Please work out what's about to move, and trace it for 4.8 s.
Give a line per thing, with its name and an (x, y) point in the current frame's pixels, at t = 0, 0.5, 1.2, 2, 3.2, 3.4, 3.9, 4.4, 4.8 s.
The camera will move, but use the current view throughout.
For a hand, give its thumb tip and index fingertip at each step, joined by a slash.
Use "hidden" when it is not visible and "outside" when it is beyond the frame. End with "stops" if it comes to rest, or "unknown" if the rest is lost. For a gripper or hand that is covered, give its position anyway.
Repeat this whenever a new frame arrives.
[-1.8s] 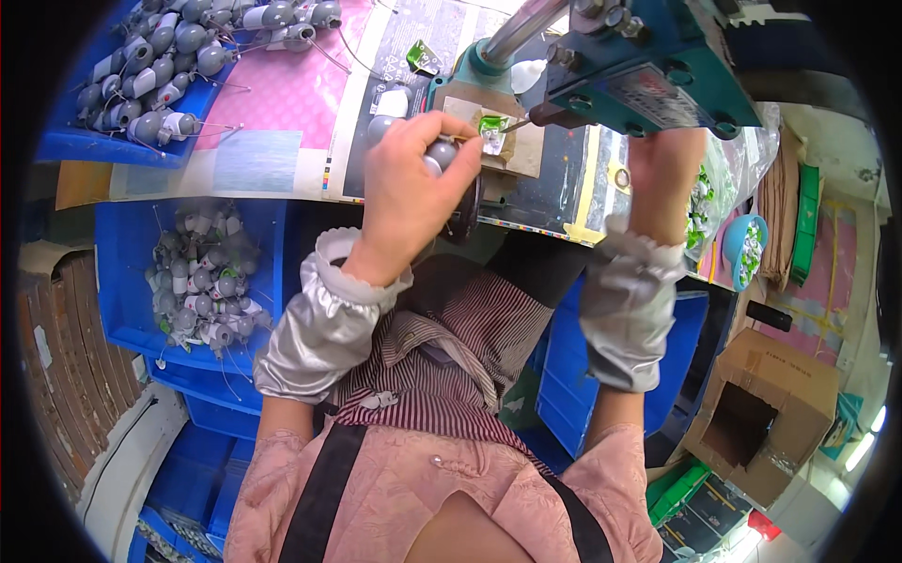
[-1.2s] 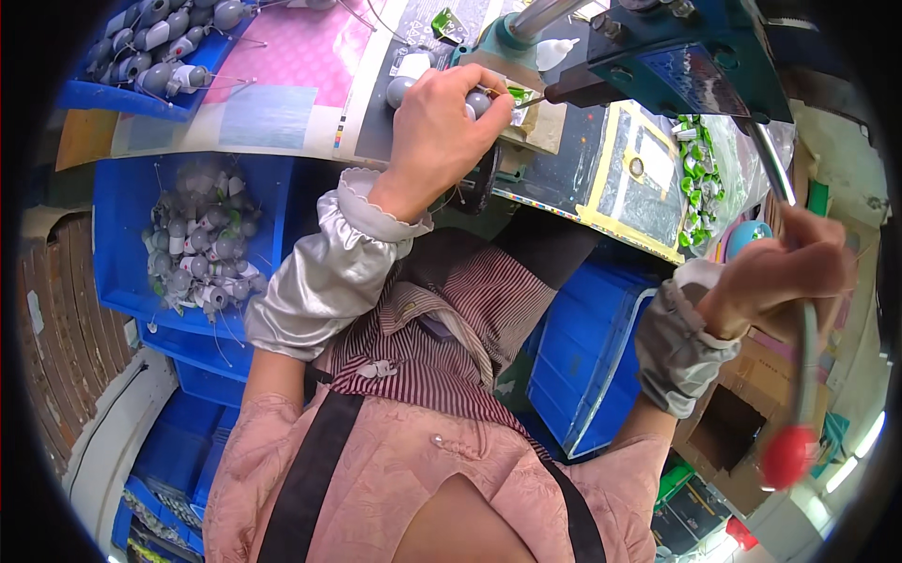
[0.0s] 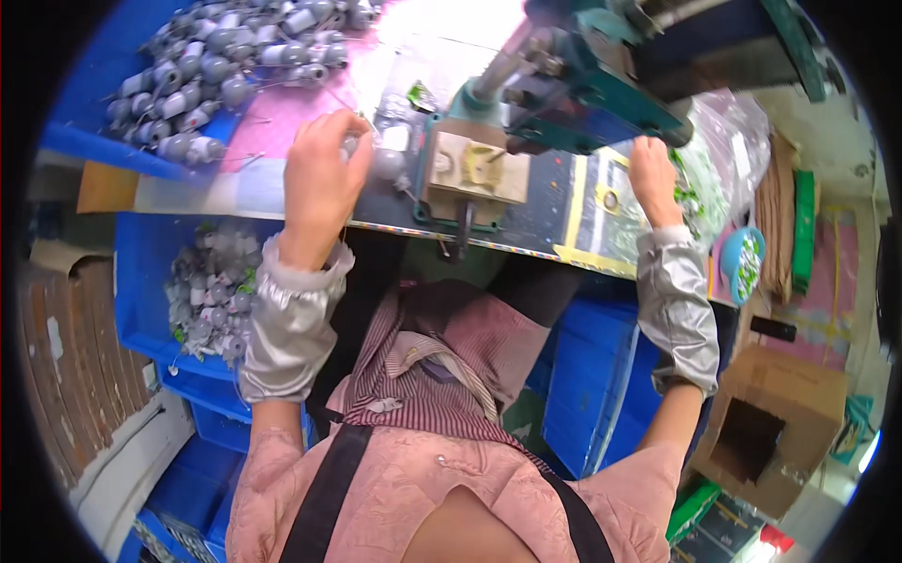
metal press lever with red knob: hidden hidden hidden hidden hidden hidden hidden (786, 208) (645, 268)
thin wooden stick: hidden hidden hidden (642, 205) (538, 156) (538, 153) (579, 179) (631, 220) (681, 267)
gray and white bulb-shaped toy with cord: (350, 145) hidden hidden (296, 159) stops
gray and white bulb-shaped toy with cord: hidden hidden hidden (360, 149) hidden hidden (426, 172) (444, 162) (450, 167)
small green and white plastic piece: hidden hidden (512, 170) (477, 161) stops
left hand: (380, 137)/(373, 129) (377, 18)/(382, 5) outside (359, 151)/(357, 118) (478, 220)/(480, 212) (475, 218)/(478, 210) (458, 167)/(449, 161) (470, 159)/(463, 151) (469, 160)/(463, 155)
right hand: (638, 149)/(638, 141) (639, 148)/(647, 136) (524, 180)/(531, 168) (641, 184)/(627, 195) (510, 140)/(497, 157) (508, 140)/(497, 156) (665, 74)/(649, 68) (755, 153)/(745, 149) (614, 216)/(634, 206)

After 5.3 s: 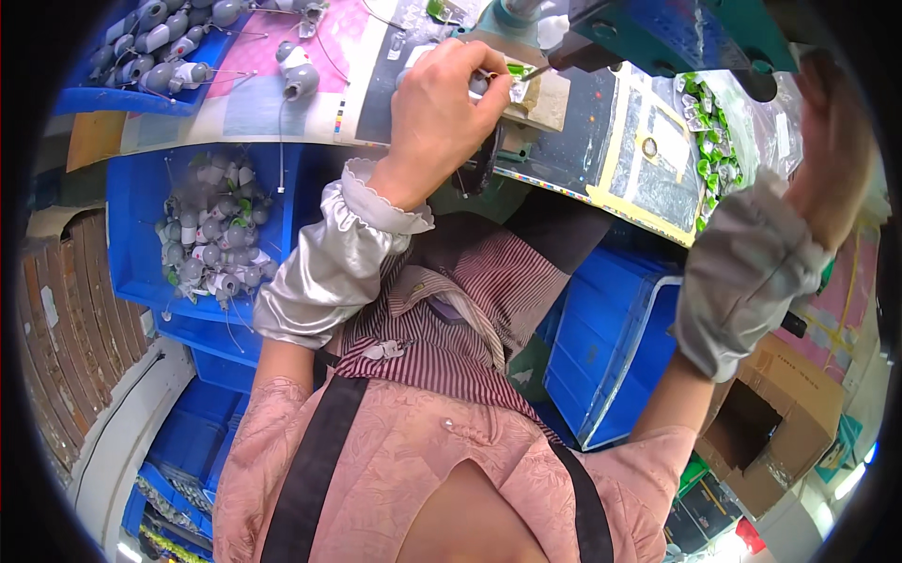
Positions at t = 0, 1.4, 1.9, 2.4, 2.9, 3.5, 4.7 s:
thin wooden stick: hidden hidden (559, 147) (689, 163) (683, 155) (591, 88) hidden
gray and white bulb-shaped toy with cord: (478, 84) (401, 38) stops
gray and white bulb-shaped toy with cord: hidden (310, 5) (292, 4) outside (320, 24) (406, 132) (474, 80)
small green and white plastic piece: hidden (692, 123) (525, 80) (516, 82) stops
left hand: (509, 82)/(502, 76) (301, 11)/outside (307, 2)/outside (187, 11)/outside (283, 40)/outside (444, 80)/(448, 78) (512, 75)/(501, 73)

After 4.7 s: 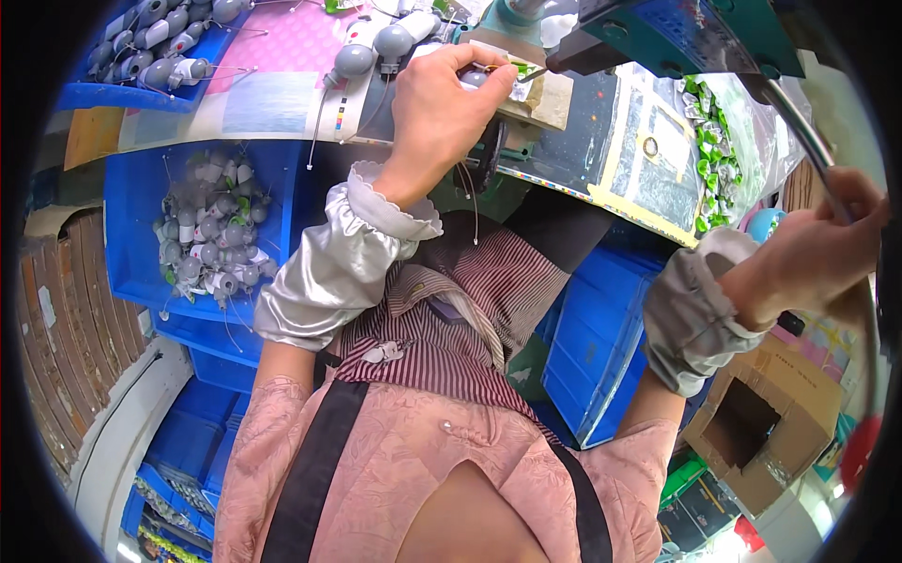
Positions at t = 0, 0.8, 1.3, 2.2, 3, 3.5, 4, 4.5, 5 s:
thin wooden stick: hidden hidden hidden hidden (556, 142) (636, 153) (683, 164) (649, 111) (581, 81)
gray and white bulb-shaped toy with cord: (475, 77) (474, 83) (474, 91) (329, 26) stops
gray and white bulb-shaped toy with cord: hidden hidden hidden outside outside (362, 14) (426, 106) (450, 123) (458, 108)
left hand: (514, 73)/(502, 71) (506, 77)/(499, 70) (495, 87)/(487, 80) outside outside outside (453, 71)/(468, 70) (492, 121)/(489, 109) (504, 152)/(511, 141)

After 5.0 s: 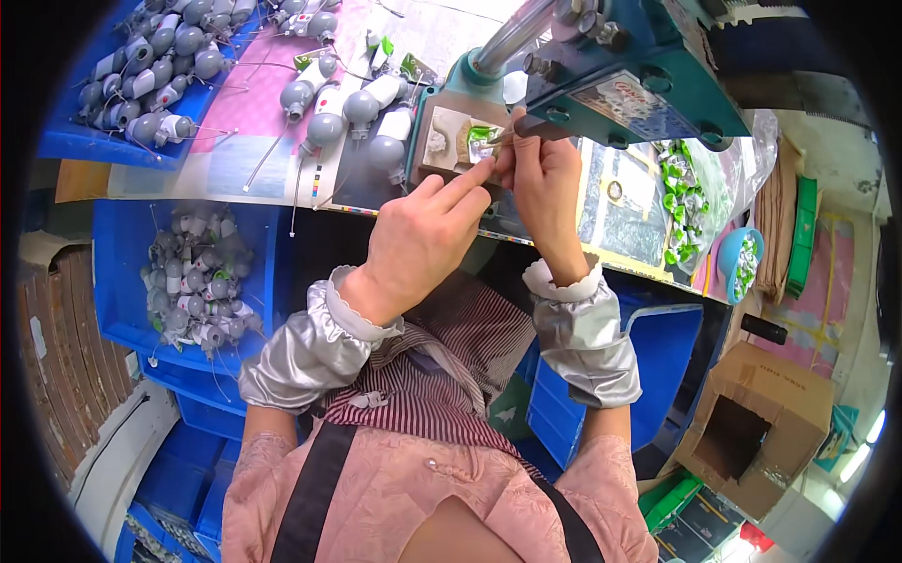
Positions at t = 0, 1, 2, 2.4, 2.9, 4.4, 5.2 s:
metal press lever with red knob: hidden (840, 177) (832, 159) (807, 263) (657, 269) hidden hidden
thin wooden stick: (543, 137) hidden hidden hidden (681, 292) (385, 231) (355, 152)
gray and white bulb-shaped toy with cord: (389, 142) (389, 142) hidden hidden hidden hidden (346, 119)
gray and white bulb-shaped toy with cord: (327, 121) (327, 121) (327, 121) (327, 121) (327, 121) (327, 121) (269, 147)
gray and white bulb-shaped toy with cord: (369, 100) (369, 100) (369, 100) (369, 100) (369, 100) (369, 100) (321, 111)
gray and white bulb-shaped toy with cord: (425, 175) (440, 147) (436, 141) (441, 137) (448, 141) hidden hidden
left hand: (470, 214)/(475, 204) (476, 143)/(462, 139) (470, 137)/(457, 128) (471, 132)/(463, 124) (472, 137)/(460, 132) (325, 70)/(296, 50) (331, 71)/(347, 104)

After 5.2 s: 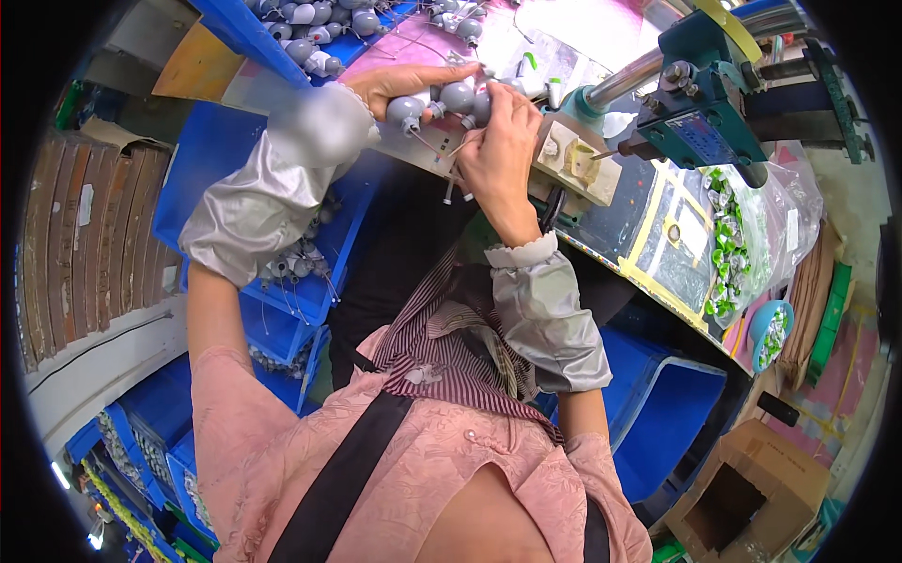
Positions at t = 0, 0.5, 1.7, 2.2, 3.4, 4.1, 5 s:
thin wooden stick: (476, 138) (508, 107) (421, 228) (549, 276) (627, 321) (711, 302) hidden
gray and white bulb-shaped toy with cord: (485, 107) (499, 92) hidden hidden hidden hidden hidden
gray and white bulb-shaped toy with cord: (409, 108) (422, 122) hidden hidden hidden hidden hidden
left hand: (476, 66)/(478, 98) (470, 64)/(483, 99) (206, 209)/(230, 203) outside (551, 15)/outside (660, 139)/(664, 134) (512, 36)/(512, 33)
right hand: (482, 129)/(496, 83) (489, 110)/(513, 84) (389, 213)/(391, 199) (536, 233)/(542, 235) (647, 285)/(641, 292) (705, 297)/(699, 304) (709, 289)/(719, 289)

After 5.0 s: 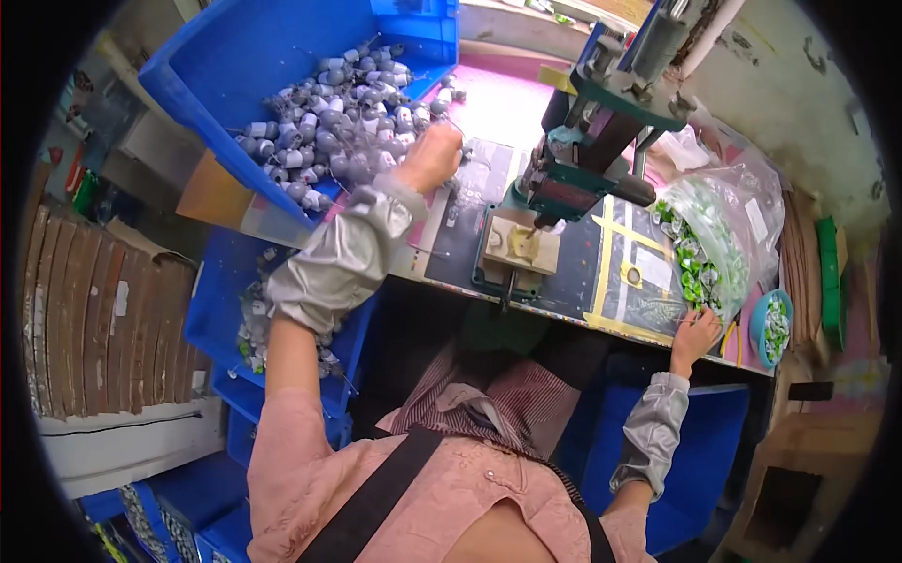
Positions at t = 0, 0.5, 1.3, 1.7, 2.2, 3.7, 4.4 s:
metal press lever with red knob: hidden hidden hidden hidden hidden (767, 198) (648, 296)
thin wooden stick: hidden hidden hidden (664, 276) (626, 252) hidden (654, 293)
gray and white bulb-shaped toy with cord: hidden hidden (476, 250) (477, 238) hidden (506, 243) (502, 240)
small green and white plastic piece: hidden (718, 332) (525, 236) stops
left hand: (456, 150)/(456, 146) (403, 86)/(413, 80) (507, 225)/(504, 228) (506, 236)/(503, 233) (524, 282)/(524, 278) (524, 236)/(518, 235) (519, 236)/(512, 233)
right hand: (695, 312)/(705, 308) (705, 309)/(709, 311) (561, 253)/(555, 246) (671, 260)/(656, 272) (636, 235)/(619, 247) (740, 100)/(720, 176) (619, 274)/(615, 258)

